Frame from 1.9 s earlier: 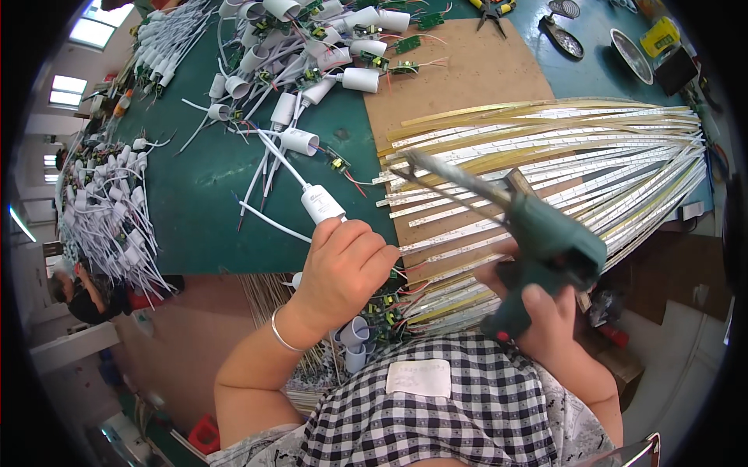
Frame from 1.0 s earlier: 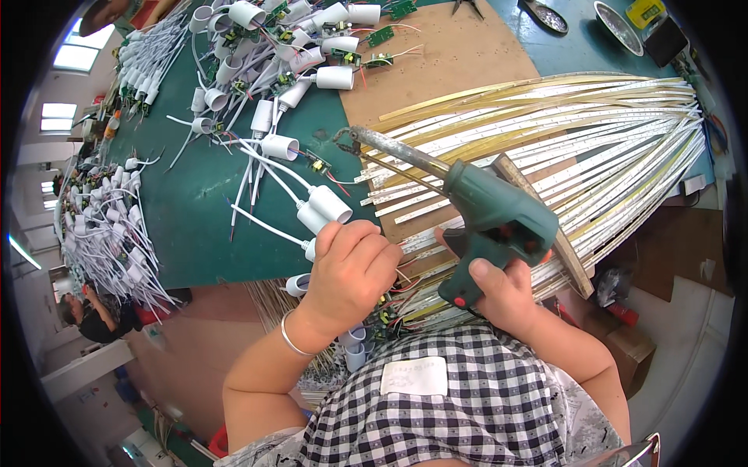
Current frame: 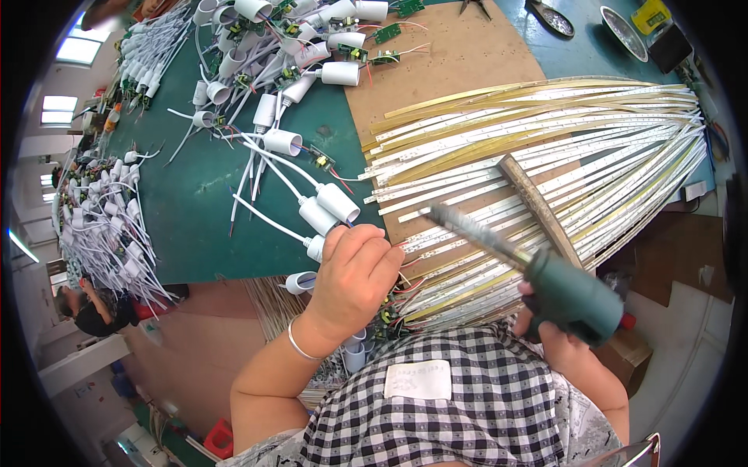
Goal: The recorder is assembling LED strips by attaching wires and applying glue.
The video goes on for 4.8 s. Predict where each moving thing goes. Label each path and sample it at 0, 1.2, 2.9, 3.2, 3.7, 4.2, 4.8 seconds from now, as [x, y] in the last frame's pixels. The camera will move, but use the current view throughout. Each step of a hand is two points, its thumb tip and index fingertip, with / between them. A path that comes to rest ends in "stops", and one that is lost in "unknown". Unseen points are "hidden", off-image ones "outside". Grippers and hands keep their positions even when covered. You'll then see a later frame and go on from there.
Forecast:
green soldering gun: [566, 292] [531, 308] [551, 304] [551, 305] [549, 302] [550, 302] [546, 315]
right hand: [532, 326]/[522, 287] [510, 342]/[505, 315] [528, 328]/[523, 303] [527, 327]/[522, 304] [527, 326]/[522, 300] [528, 326]/[522, 299] [518, 338]/[512, 317]

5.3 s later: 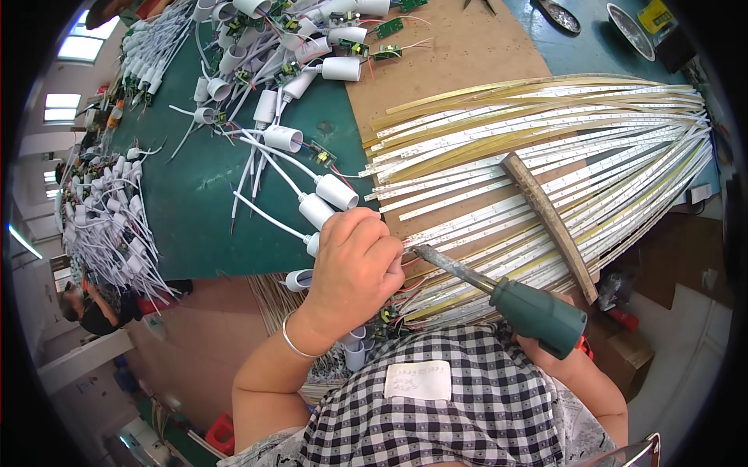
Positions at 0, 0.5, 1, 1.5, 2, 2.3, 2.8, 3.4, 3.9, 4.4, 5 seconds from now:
green soldering gun: [535, 314] [558, 311] [560, 307] [563, 305] [574, 299] [577, 295] [580, 295] [576, 292] [569, 294] [566, 295] [553, 298]
white lamp socket with cable and circuit board: [337, 193] [337, 192] [338, 192] [338, 190] [328, 205] [321, 215] [321, 215] hidden hidden hidden hidden
white lamp socket with cable and circuit board: [283, 138] [283, 138] [283, 138] [283, 138] [283, 138] [283, 138] hidden hidden [316, 170] [321, 171] [324, 172]
white lamp socket with cable and circuit board: [316, 210] [316, 210] [316, 210] [316, 210] [339, 195] [312, 287] [328, 317] [328, 317] [328, 317] [328, 317] hidden
left hand: [387, 258]/[394, 252] [387, 257]/[395, 251] [387, 258]/[395, 251] [384, 258]/[395, 249] [329, 204]/[346, 176] [311, 287]/[317, 261] [338, 184]/[345, 169] [349, 202]/[349, 197] [376, 231]/[386, 223] [382, 232]/[392, 223] [387, 235]/[396, 227]
right hand: [512, 339]/[508, 317] [527, 330]/[519, 310] [528, 325]/[522, 305] [532, 326]/[526, 298] [547, 327]/[542, 291] [552, 322]/[546, 283] [550, 325]/[547, 281] [545, 324]/[545, 280] [540, 328]/[537, 281] [537, 329]/[532, 283] [522, 332]/[519, 301]

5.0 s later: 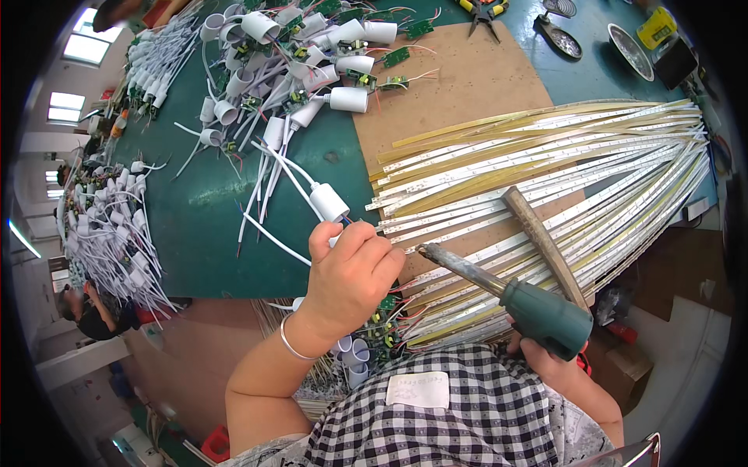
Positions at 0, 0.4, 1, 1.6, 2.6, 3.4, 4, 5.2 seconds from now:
green soldering gun: [543, 316] [535, 312] [537, 311] [544, 313] [537, 315] [543, 315] [532, 313] [552, 302]
right hand: [515, 349]/[512, 320] [509, 349]/[507, 320] [507, 346]/[506, 320] [515, 346]/[513, 322] [511, 349]/[509, 321] [515, 349]/[515, 321] [505, 347]/[503, 320] [526, 334]/[527, 289]

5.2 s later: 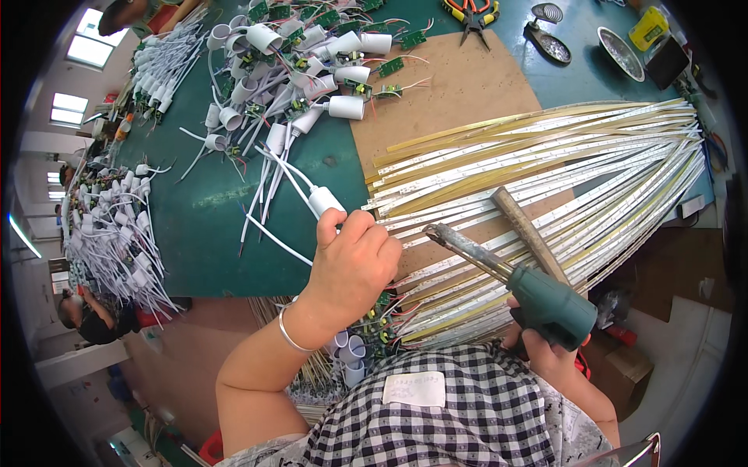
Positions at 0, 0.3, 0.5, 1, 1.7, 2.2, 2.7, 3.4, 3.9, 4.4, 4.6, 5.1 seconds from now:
green soldering gun: [548, 304] [561, 304] [562, 303] [572, 296] [574, 292] [569, 278] [572, 276] [572, 276] [567, 278] [560, 238] [487, 225] [463, 213]
white lamp socket with cable and circuit board: hidden hidden hidden [329, 203] [347, 344] stops
white lamp socket with cable and circuit board: [325, 203] [325, 200] [323, 199] [333, 241] [333, 250] [340, 322] stops
white lamp socket with cable and circuit board: hidden hidden hidden [332, 272] [339, 276] [336, 299] [336, 299] [336, 299] [336, 299] hidden hidden hidden
white lamp socket with cable and circuit board: [306, 120] [306, 120] [306, 120] [306, 120] [306, 120] [306, 120] [306, 120] hidden hidden [287, 255] stops
white lamp socket with cable and circuit board: [277, 138] [277, 138] [277, 138] [277, 138] [277, 138] [277, 138] [279, 143] [283, 190] [278, 193] [272, 196] stops
left hand: [383, 258]/[386, 254] [383, 253]/[385, 250] [383, 251]/[385, 249] [310, 211]/[334, 190] [338, 269]/[328, 228] [323, 291]/[313, 262] [274, 185]/[269, 180] [282, 172]/[279, 163] [299, 190]/[300, 184] [364, 254]/[365, 248] [380, 272]/[379, 267] [373, 259]/[373, 255]
right hand: [523, 335]/[523, 290] [535, 337]/[534, 292] [536, 334]/[537, 293] [545, 328]/[550, 287] [551, 323]/[542, 288] [546, 310]/[538, 279] [549, 309]/[540, 279] [549, 311]/[539, 279] [543, 312]/[536, 278] [517, 294]/[501, 255] [437, 293]/[443, 260] [426, 272]/[435, 249]

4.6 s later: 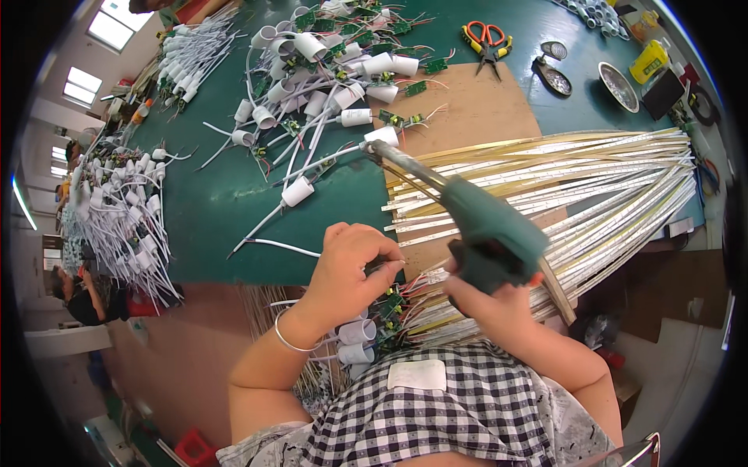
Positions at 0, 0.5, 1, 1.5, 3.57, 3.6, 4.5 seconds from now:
green soldering gun: [491, 228] [470, 219] [557, 301] [538, 306] [509, 301] [509, 301] [517, 305]
left hand: [394, 266]/[394, 260] [387, 255]/[388, 250] [387, 250]/[387, 248] [386, 254]/[391, 251] stops
right hand: [445, 285]/[451, 257] [435, 268]/[443, 250] [520, 332]/[516, 300] [507, 336]/[506, 302] [491, 333]/[487, 313] [492, 332]/[487, 310] [495, 336]/[492, 317]

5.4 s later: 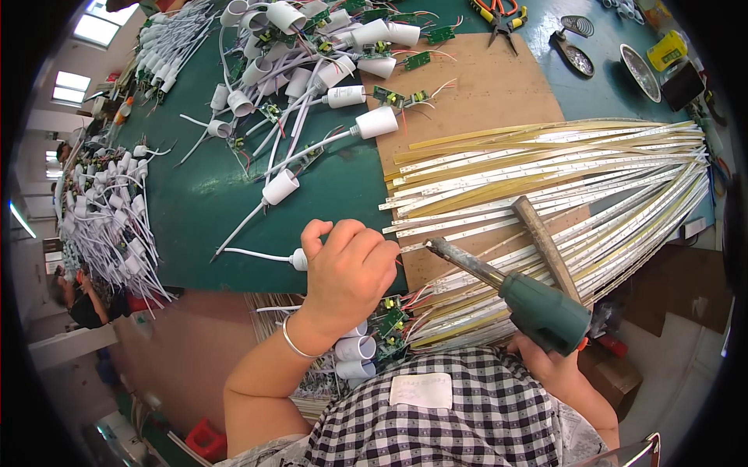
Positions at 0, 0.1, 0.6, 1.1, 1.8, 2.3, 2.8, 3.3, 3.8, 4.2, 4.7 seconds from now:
green soldering gun: [542, 309] [542, 309] [543, 312] [530, 311] [645, 270] [651, 93] [625, 204] [554, 322] [545, 324] [539, 324] [537, 323]
right hand: [513, 345]/[513, 321] [513, 345]/[513, 320] [515, 344]/[514, 319] [505, 347]/[503, 324] [605, 296]/[620, 253] [635, 104]/[643, 101] unknown

